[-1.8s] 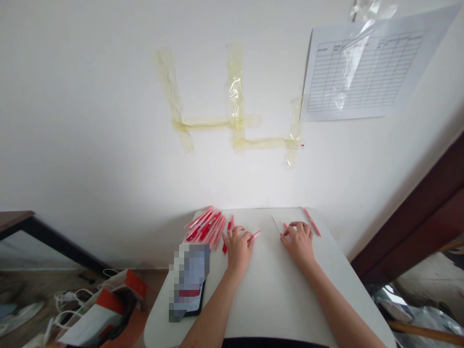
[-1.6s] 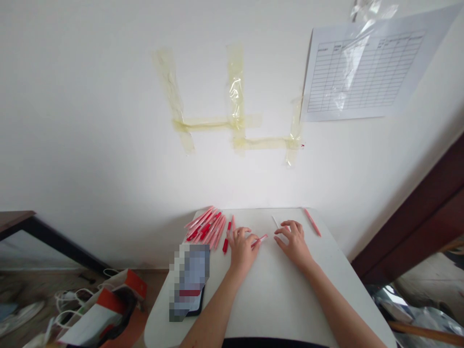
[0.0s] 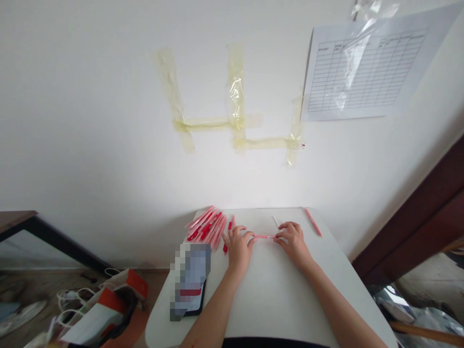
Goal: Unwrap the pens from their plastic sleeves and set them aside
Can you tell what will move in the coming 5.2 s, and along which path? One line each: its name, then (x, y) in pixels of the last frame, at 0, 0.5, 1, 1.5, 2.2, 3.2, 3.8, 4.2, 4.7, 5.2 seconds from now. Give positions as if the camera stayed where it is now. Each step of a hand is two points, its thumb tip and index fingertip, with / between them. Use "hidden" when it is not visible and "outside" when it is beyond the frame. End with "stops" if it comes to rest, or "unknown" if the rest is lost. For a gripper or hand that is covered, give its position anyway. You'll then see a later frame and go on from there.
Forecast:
left hand: (254, 239)/(254, 236) (255, 236)/(257, 231) (256, 236)/(258, 231) (255, 234)/(256, 233) (252, 233)/(252, 233) (247, 233)/(246, 236) (244, 236)/(244, 234) (245, 237)/(245, 235) (247, 236)/(246, 235) (257, 239)/(252, 232)

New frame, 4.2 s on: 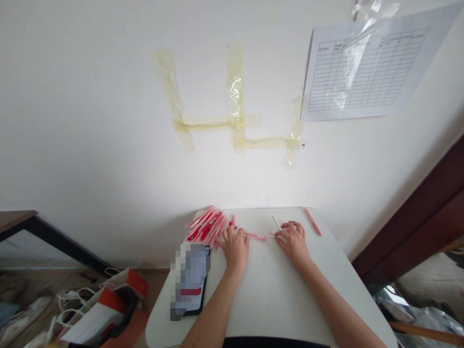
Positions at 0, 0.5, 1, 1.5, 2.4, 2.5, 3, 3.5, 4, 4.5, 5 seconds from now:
left hand: (245, 237)/(245, 235) (247, 235)/(246, 235) (257, 239)/(252, 232) (251, 241)/(249, 240) (250, 240)/(249, 241) (249, 240)/(249, 242) (251, 240)/(250, 242) (255, 240)/(253, 240) (258, 242)/(255, 235) stops

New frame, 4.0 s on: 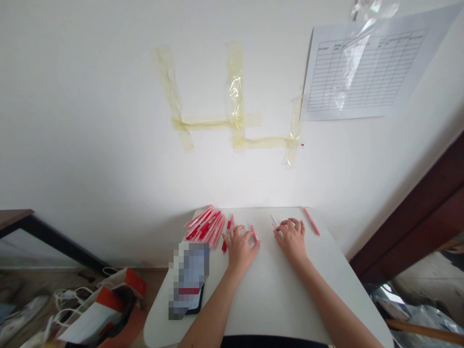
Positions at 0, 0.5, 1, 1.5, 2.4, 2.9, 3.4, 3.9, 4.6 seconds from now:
thin white pen refill: (276, 223) (276, 223) (276, 223) (276, 223) (276, 223) (276, 223) (278, 226) (277, 226) (264, 231)
left hand: (256, 241)/(254, 235) (257, 241)/(254, 232) (259, 241)/(255, 233) (260, 241)/(257, 233) (263, 244)/(261, 235) (264, 227)/(267, 221) (272, 221)/(278, 222) (269, 219)/(273, 222) (252, 231)/(254, 231)
right hand: (278, 230)/(277, 232) (273, 235)/(273, 236) (272, 235)/(273, 236) (271, 233)/(273, 234) (288, 231)/(285, 230) stops

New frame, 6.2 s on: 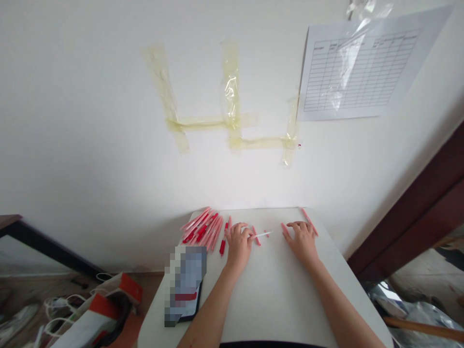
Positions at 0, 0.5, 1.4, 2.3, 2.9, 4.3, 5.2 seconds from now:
thin white pen refill: (260, 235) (259, 233) (258, 234) (261, 239) (262, 239) (278, 225) (276, 224)
pink pen barrel: (286, 231) (286, 229) (280, 232) (274, 237) (274, 239) (286, 233) (284, 231)
right hand: (285, 231)/(287, 226) (288, 230)/(288, 229) (283, 232)/(282, 231) (275, 238)/(273, 235) (273, 239)/(272, 238) (286, 232)/(289, 233) (277, 234)/(275, 228)

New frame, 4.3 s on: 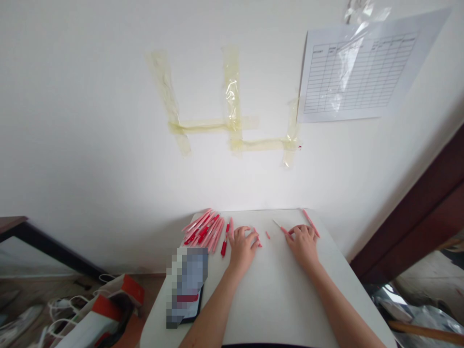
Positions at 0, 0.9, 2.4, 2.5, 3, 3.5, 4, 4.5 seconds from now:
small pink pen tip: (268, 235) (268, 235) (269, 235) (269, 237) (275, 243) (278, 252) (276, 259) (273, 259)
left hand: (257, 242)/(259, 237) (260, 240)/(262, 236) (270, 236)/(269, 237) (271, 237)/(268, 239) (269, 240)/(274, 236) (282, 253)/(278, 245) (279, 257)/(275, 248) (277, 262)/(275, 255)
right hand: (288, 233)/(290, 235) (279, 235)/(276, 229) (281, 235)/(279, 234) stops

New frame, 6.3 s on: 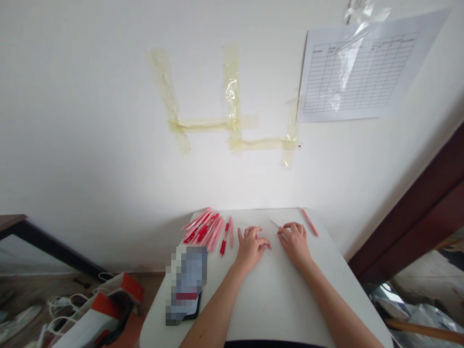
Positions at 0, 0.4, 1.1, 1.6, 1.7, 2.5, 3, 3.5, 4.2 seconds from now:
small pink pen tip: (268, 246) (269, 247) (270, 246) (269, 245) (269, 245) (268, 241) (262, 236) stops
left hand: (266, 246)/(270, 247) (267, 246)/(265, 244) (271, 248)/(263, 241) (270, 247)/(265, 243) (269, 246)/(266, 242) (267, 242)/(266, 243) (261, 238)/(261, 237) stops

